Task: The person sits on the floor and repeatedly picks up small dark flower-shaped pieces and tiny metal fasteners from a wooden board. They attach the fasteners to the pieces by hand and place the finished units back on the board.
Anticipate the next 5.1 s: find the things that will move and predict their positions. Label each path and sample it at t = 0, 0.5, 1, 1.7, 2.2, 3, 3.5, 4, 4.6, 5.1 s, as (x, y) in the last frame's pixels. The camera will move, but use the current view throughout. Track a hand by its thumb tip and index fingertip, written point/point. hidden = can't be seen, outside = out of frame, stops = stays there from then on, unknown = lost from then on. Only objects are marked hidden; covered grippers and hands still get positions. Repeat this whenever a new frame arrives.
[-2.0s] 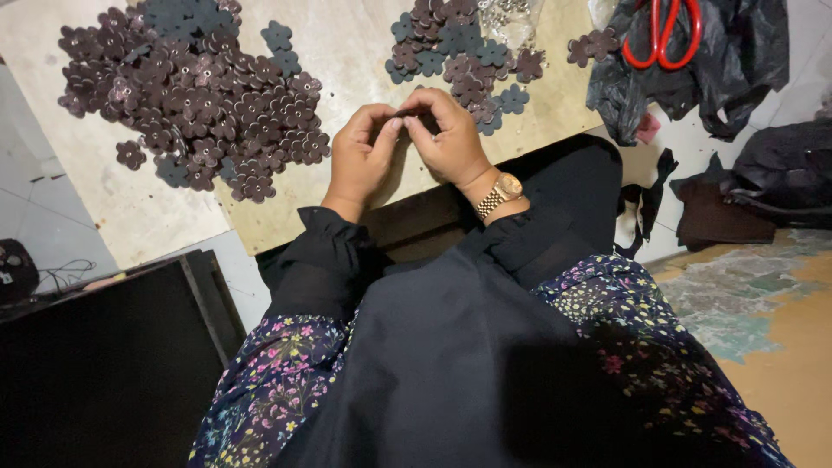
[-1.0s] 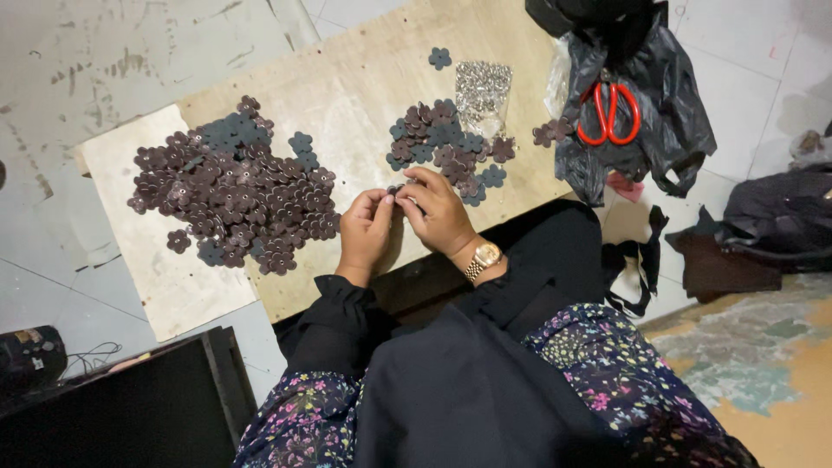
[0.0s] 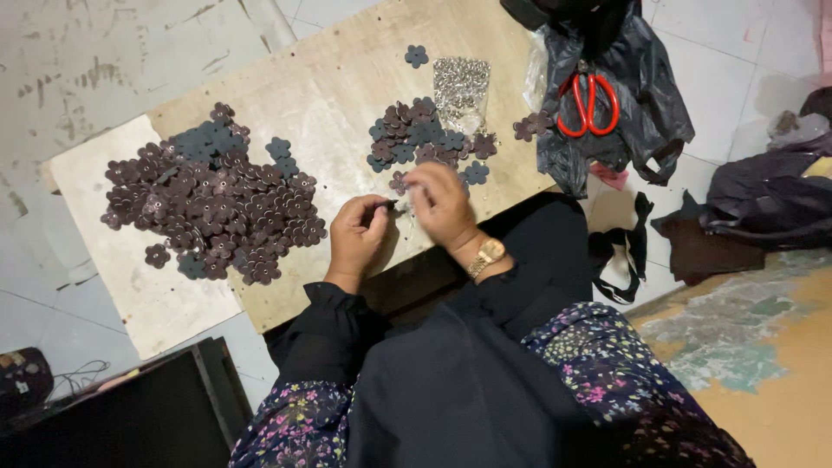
dark flower-shaped piece: hidden hidden hidden hidden (377, 156) (385, 201) (381, 194) stops
left hand: (382, 208)/(382, 201) (379, 206)/(380, 197) (372, 207)/(375, 196) (333, 189)/(332, 182) (390, 160)/(373, 142) (386, 209)/(385, 206) (377, 204)/(385, 196) stops
right hand: (417, 185)/(413, 180) (452, 115)/(460, 100) (469, 110)/(468, 102) (465, 110)/(470, 106) (463, 109)/(469, 105) (420, 187)/(417, 180) (393, 200)/(385, 193) (394, 203)/(392, 194) stops

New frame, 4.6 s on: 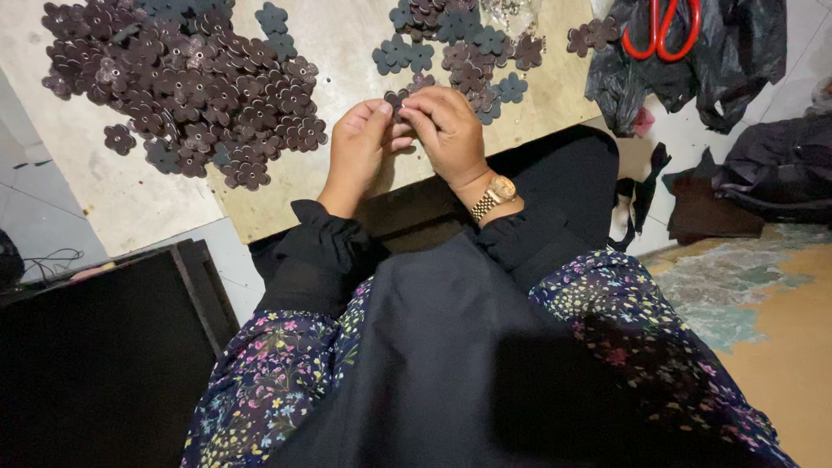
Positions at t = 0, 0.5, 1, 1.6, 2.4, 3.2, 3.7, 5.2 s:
dark flower-shaped piece: (395, 101) (398, 99) (397, 103) (396, 106) (412, 128) (195, 81) hidden hidden
dark flower-shaped piece: (395, 51) (395, 51) (395, 51) (395, 51) (395, 51) (395, 51) (390, 51) (399, 105)
left hand: (383, 105)/(392, 108) (387, 108)/(395, 107) (384, 112)/(393, 108) (383, 115)/(392, 112) (405, 134)/(408, 126) (208, 84)/(180, 62) (401, 65)/(378, 40) (394, 115)/(395, 98)
right hand: (409, 111)/(411, 102) (405, 114)/(408, 108) (405, 116)/(408, 109) (404, 117)/(412, 104) (543, 60)/(538, 39) (537, 52)/(543, 47) (539, 47)/(547, 44) (415, 108)/(407, 100)

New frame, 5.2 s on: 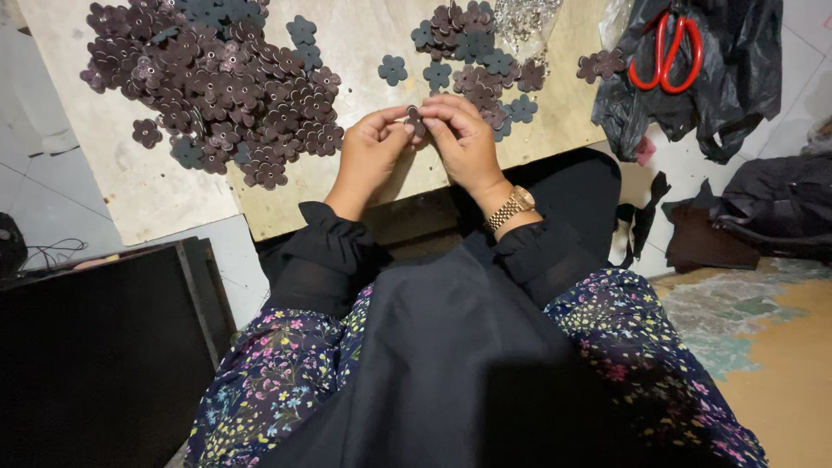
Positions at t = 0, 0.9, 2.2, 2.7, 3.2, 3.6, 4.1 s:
dark flower-shaped piece: (415, 118) (416, 118) (283, 94) hidden hidden hidden hidden
dark flower-shaped piece: (393, 70) (393, 70) (393, 70) (393, 70) (398, 80) (406, 111) (418, 117)
left hand: (408, 127)/(410, 111) (407, 129)/(412, 123) (286, 104)/(280, 96) (340, 105)/(336, 89) (397, 92)/(393, 79) (399, 130)/(402, 122) (417, 125)/(422, 121)
right hand: (429, 122)/(422, 113) (424, 130)/(427, 125) (522, 47)/(524, 32) (522, 43)/(526, 39) (521, 49)/(527, 44) (520, 54)/(523, 48) (432, 121)/(433, 116)

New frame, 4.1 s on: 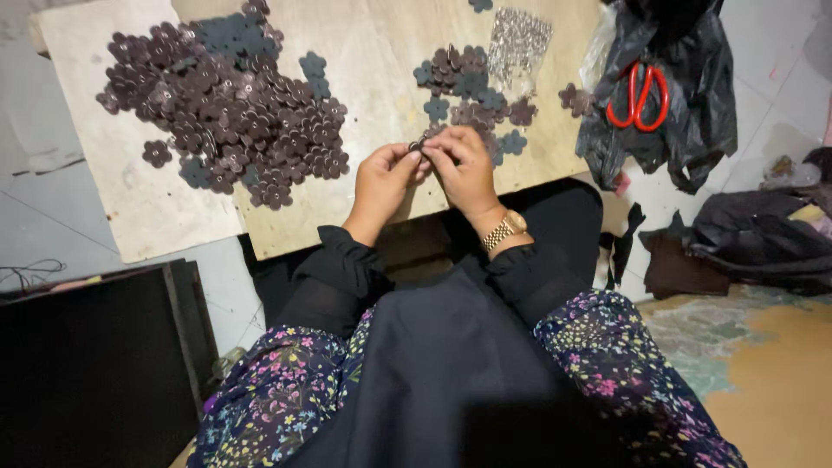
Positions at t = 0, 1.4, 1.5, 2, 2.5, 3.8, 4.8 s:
dark flower-shaped piece: (417, 146) (415, 150) (415, 150) (420, 162) (435, 165) hidden hidden
dark flower-shaped piece: hidden hidden hidden hidden hidden (450, 59) (416, 148)
left hand: (415, 153)/(419, 150) (404, 159)/(409, 156) (405, 160)/(409, 155) (410, 165)/(413, 158) (428, 170)/(431, 164) (461, 61)/(447, 41) (409, 157)/(413, 152)
right hand: (430, 149)/(431, 145) (421, 161)/(424, 155) (421, 160)/(426, 155) (481, 134)/(478, 125) (532, 91)/(535, 87) (540, 93)/(539, 85) (428, 162)/(424, 157)

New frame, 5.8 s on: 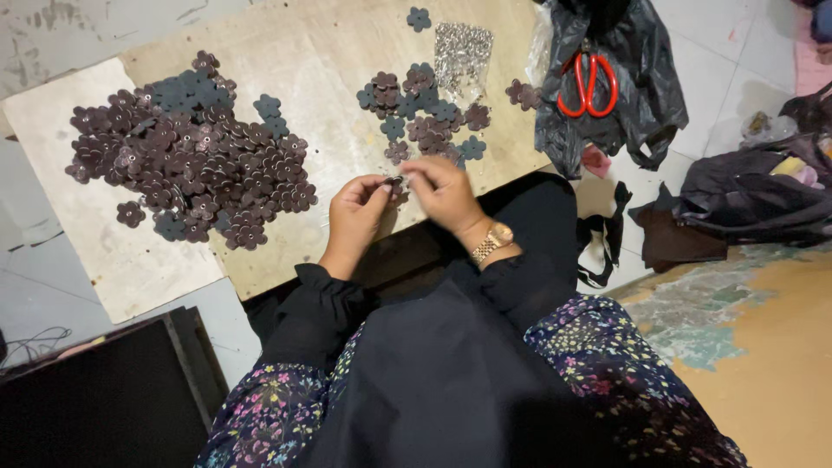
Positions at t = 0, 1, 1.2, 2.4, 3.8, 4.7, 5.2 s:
dark flower-shaped piece: (394, 186) (236, 152) hidden hidden hidden hidden hidden
dark flower-shaped piece: (477, 117) (481, 116) (483, 144) (382, 158) (391, 161) stops
left hand: (385, 188)/(388, 181) (254, 157)/(238, 143) (363, 172)/(369, 169) (370, 162)/(377, 156) (389, 172)/(391, 165) (391, 175)/(392, 167) (393, 179)/(392, 164)
right hand: (415, 172)/(410, 166) (484, 115)/(491, 117) (466, 135)/(469, 136) (493, 100)/(495, 98) (401, 170)/(399, 163) (403, 172)/(406, 170) (403, 174)/(406, 171)

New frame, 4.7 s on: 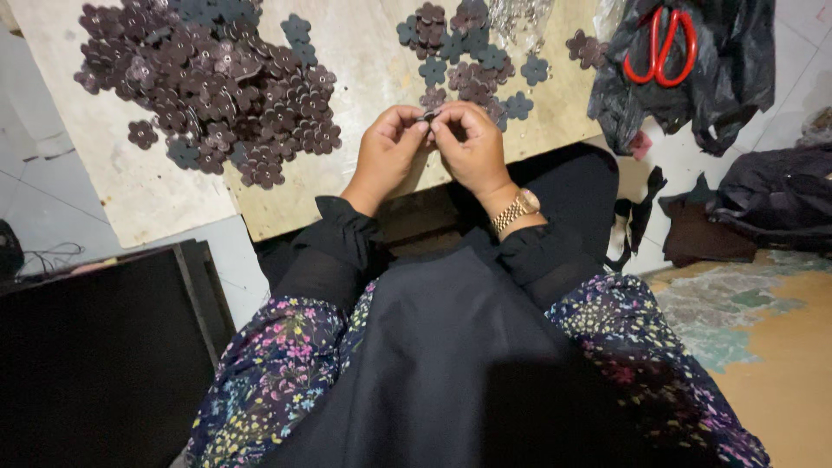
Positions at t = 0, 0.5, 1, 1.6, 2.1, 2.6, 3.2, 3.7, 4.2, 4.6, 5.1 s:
dark flower-shaped piece: (430, 116) (429, 115) (430, 121) (428, 115) (433, 120) (427, 126) (425, 136) (377, 124) (222, 65) hidden hidden
dark flower-shaped piece: (534, 69) (534, 69) (534, 69) (534, 69) (534, 69) (534, 69) (534, 69) (542, 66) (548, 63) (552, 62) (548, 56)
left hand: (422, 127)/(424, 118) (424, 131)/(425, 115) (419, 122)/(422, 111) (422, 126)/(421, 111) (427, 130)/(426, 119) (418, 131)/(417, 125) (420, 140)/(418, 133) (377, 125)/(379, 120) (224, 77)/(211, 53) (355, 99)/(359, 91) (430, 110)/(420, 84)
right hand: (436, 125)/(440, 123) (436, 126)/(440, 124) (443, 122)/(445, 121) (439, 124)/(440, 122) (438, 126)/(442, 125) (434, 130)/(436, 121) (524, 77)/(544, 58) (532, 73)/(545, 59) (541, 68)/(554, 54) (545, 64)/(561, 50) (538, 76)/(548, 73)

